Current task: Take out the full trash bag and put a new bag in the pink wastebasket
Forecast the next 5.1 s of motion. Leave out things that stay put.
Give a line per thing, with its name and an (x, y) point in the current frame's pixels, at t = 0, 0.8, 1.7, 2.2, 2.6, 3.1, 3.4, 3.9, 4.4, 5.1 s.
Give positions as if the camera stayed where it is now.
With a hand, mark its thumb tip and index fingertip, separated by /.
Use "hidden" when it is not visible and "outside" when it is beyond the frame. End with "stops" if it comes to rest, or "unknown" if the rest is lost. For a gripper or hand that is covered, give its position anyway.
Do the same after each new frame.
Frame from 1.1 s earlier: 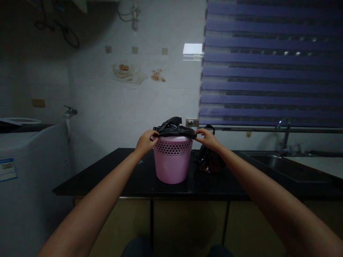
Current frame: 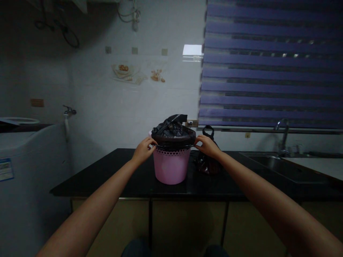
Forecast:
pink wastebasket: (171, 163) (171, 163) (171, 163) (171, 163) (171, 154) (171, 156) (173, 159) (173, 161) (174, 166) (174, 166)
left hand: (154, 146)/(158, 146) (153, 131)/(150, 134) (151, 136)/(150, 138) (149, 132)/(149, 132) (170, 136)/(172, 133) (166, 140)/(166, 139) (166, 142)/(164, 140) (163, 136)/(165, 129) (155, 129)/(154, 130) (151, 131)/(153, 131)
right hand: (195, 145)/(194, 145) (197, 133)/(197, 136) (196, 137)/(198, 140) unknown

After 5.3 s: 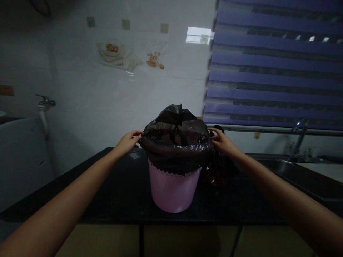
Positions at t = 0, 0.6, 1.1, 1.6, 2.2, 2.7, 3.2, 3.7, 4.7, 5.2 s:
black bin liner: (176, 141) (176, 142) (177, 142) (177, 144) (178, 145) (178, 146) (178, 147) (179, 147) (179, 152) (179, 153)
left hand: (141, 136)/(145, 134) (142, 136)/(144, 137) (149, 124)/(150, 125) (164, 143)/(167, 143) (164, 128)/(162, 130) (164, 122)/(164, 124) (159, 118)/(158, 121) (158, 120)/(157, 121) (158, 124)/(160, 125) (160, 127)/(161, 131)
right hand: (210, 141)/(206, 130) (210, 141)/(204, 140) (201, 129)/(199, 129) (188, 140)/(183, 140) (196, 132)/(194, 135) (192, 126)/(192, 127) (194, 123)/(195, 125) (194, 123)/(194, 124) (192, 129)/(191, 129) unknown

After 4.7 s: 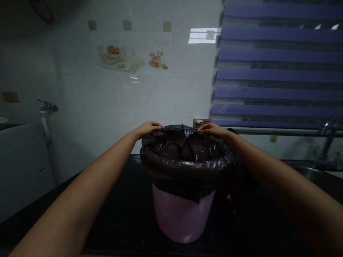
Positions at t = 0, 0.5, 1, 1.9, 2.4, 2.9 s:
left hand: (161, 129)/(163, 129) (163, 131)/(165, 136) (165, 135)/(165, 142) (168, 138)/(166, 139) (164, 142)/(166, 140) unknown

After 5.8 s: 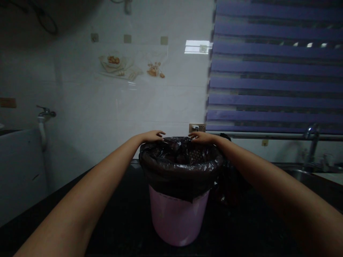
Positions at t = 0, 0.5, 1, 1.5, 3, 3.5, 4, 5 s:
black bin liner: (181, 167) (181, 168) (181, 168) (181, 168) (179, 165) (181, 165) (181, 165) (179, 155)
left hand: (163, 141)/(167, 136) (163, 144)/(168, 144) (162, 145)/(169, 144) (163, 142)/(170, 136) (148, 141)/(149, 142) (146, 140)/(147, 143) (144, 145)/(143, 144) (140, 143)/(139, 143)

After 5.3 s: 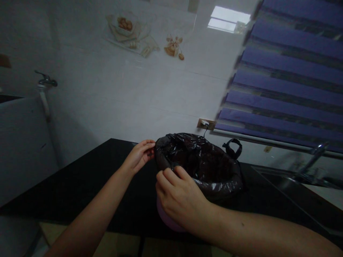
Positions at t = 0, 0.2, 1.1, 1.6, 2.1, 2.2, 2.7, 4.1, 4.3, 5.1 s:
left hand: (155, 145)/(154, 142) (155, 146)/(154, 143) (156, 145)/(156, 146) (157, 145)/(157, 144) (159, 139)/(165, 143) (159, 139)/(165, 142) (166, 146)/(170, 145) (217, 197)/(210, 190) (213, 196)/(209, 190) (221, 195)/(213, 177)
right hand: (157, 190)/(160, 188) (157, 190)/(160, 190) (160, 180)/(155, 164) (163, 178)/(160, 171) (166, 176)/(163, 170) (167, 176)/(164, 171) (221, 185)/(212, 177) (244, 176)/(237, 173) (242, 176)/(235, 175) (231, 152)/(225, 150)

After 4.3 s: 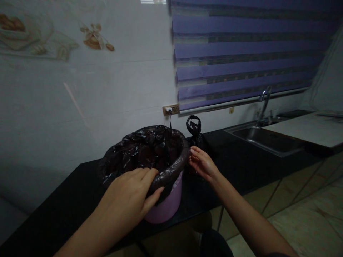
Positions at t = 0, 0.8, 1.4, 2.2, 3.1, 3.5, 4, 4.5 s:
black bin liner: (147, 157) (148, 158) (152, 166) (156, 168) (157, 168) (156, 166) (159, 165) (162, 166)
left hand: (157, 184)/(157, 179) (155, 183)/(154, 166) (137, 135)/(137, 129) (133, 140)/(136, 138) (134, 142)/(137, 141) (126, 137)/(127, 138) (128, 139)/(128, 139) (130, 142)/(130, 143)
right hand: (190, 150)/(190, 150) (182, 131)/(179, 131) (162, 127)/(165, 129) (163, 133)/(166, 135) (163, 139)/(163, 136) (162, 128)/(162, 125) (148, 132)/(144, 129) (151, 136)/(149, 133)

